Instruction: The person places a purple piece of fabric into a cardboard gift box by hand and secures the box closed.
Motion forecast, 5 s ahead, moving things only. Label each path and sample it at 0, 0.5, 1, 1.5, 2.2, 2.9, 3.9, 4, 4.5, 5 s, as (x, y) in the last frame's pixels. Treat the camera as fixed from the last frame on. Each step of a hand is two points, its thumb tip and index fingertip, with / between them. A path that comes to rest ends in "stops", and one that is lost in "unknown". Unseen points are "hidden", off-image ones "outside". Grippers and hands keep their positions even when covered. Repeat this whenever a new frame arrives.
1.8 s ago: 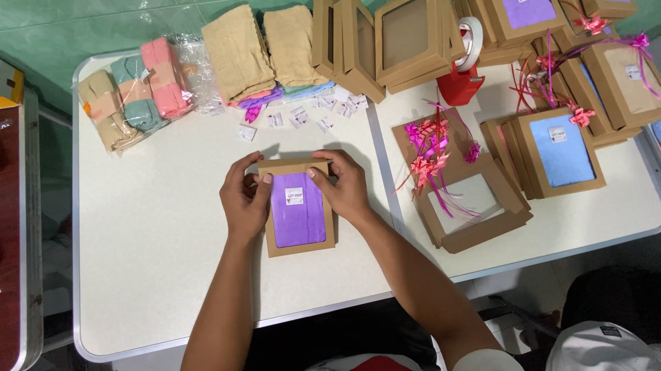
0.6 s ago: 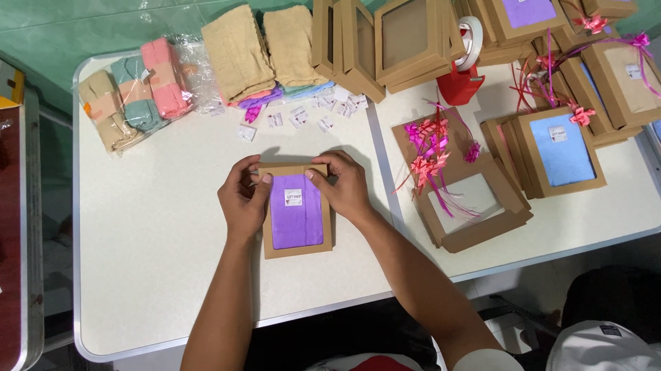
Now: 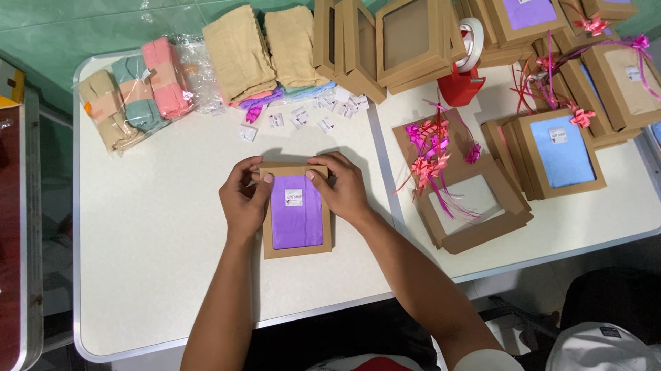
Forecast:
cardboard window gift box with purple fabric: (296, 209) (295, 211) (296, 212) (297, 213) (290, 222) (291, 224) (294, 226) (292, 222) (287, 187) (278, 192)
left hand: (268, 178)/(260, 161) (269, 179)/(262, 163) (256, 173)/(261, 159) (266, 180)/(261, 157) (274, 182)/(272, 165) (277, 183)/(274, 165) (277, 187)/(277, 171) (273, 181)/(277, 165) (236, 178)/(261, 149) (225, 166)/(258, 154)
right hand: (310, 173)/(307, 161) (311, 172)/(305, 163) (311, 171)/(306, 162) (313, 169)/(303, 161) (308, 179)/(294, 168) (307, 181)/(294, 169) (307, 182)/(293, 173) (310, 176)/(296, 167) (330, 163)/(325, 138) (323, 161)/(317, 143)

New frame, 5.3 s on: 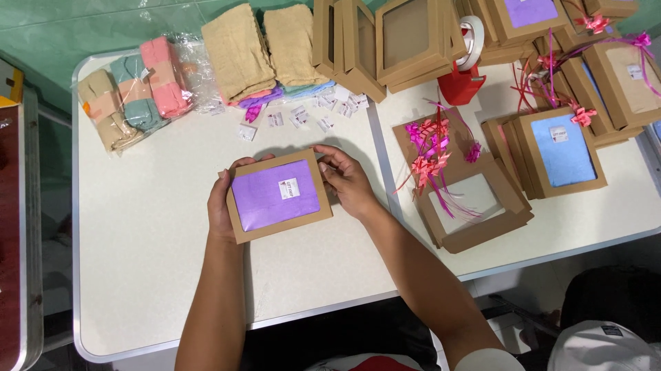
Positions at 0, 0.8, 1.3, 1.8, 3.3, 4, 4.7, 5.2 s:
cardboard window gift box with purple fabric: (278, 195) (280, 193) (278, 188) (283, 186) (301, 200) (305, 204) (302, 199) (303, 190)
left hand: (227, 168)/(258, 156) (227, 169)/(253, 159) (223, 176)/(242, 164) (216, 185)/(245, 171) (271, 176)/(268, 163) (275, 178)/(274, 167) (274, 173)/(274, 160) (272, 165)/(272, 157)
right hand: (320, 165)/(315, 146) (327, 167)/(318, 146) (308, 193)/(312, 144) (309, 177)/(311, 146) (320, 161)/(316, 146) (316, 164)/(314, 154) (318, 161)/(314, 149) (325, 157)/(323, 139)

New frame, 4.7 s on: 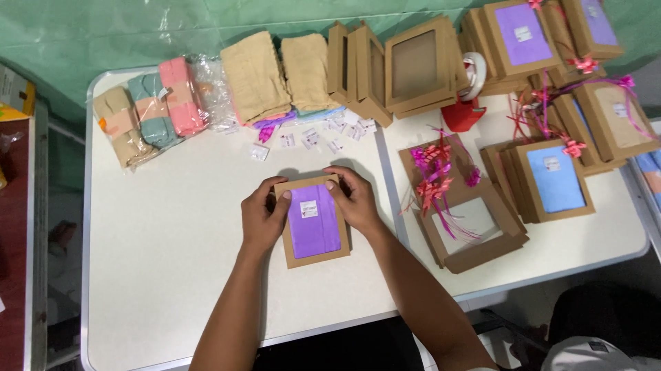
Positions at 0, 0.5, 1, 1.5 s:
left hand: (287, 195)/(287, 182) (286, 187)/(285, 178) (289, 180)/(289, 175) (288, 178)/(289, 176)
right hand: (329, 184)/(326, 172) (335, 180)/(334, 162) (342, 186)/(345, 165) (471, 168)/(488, 161)

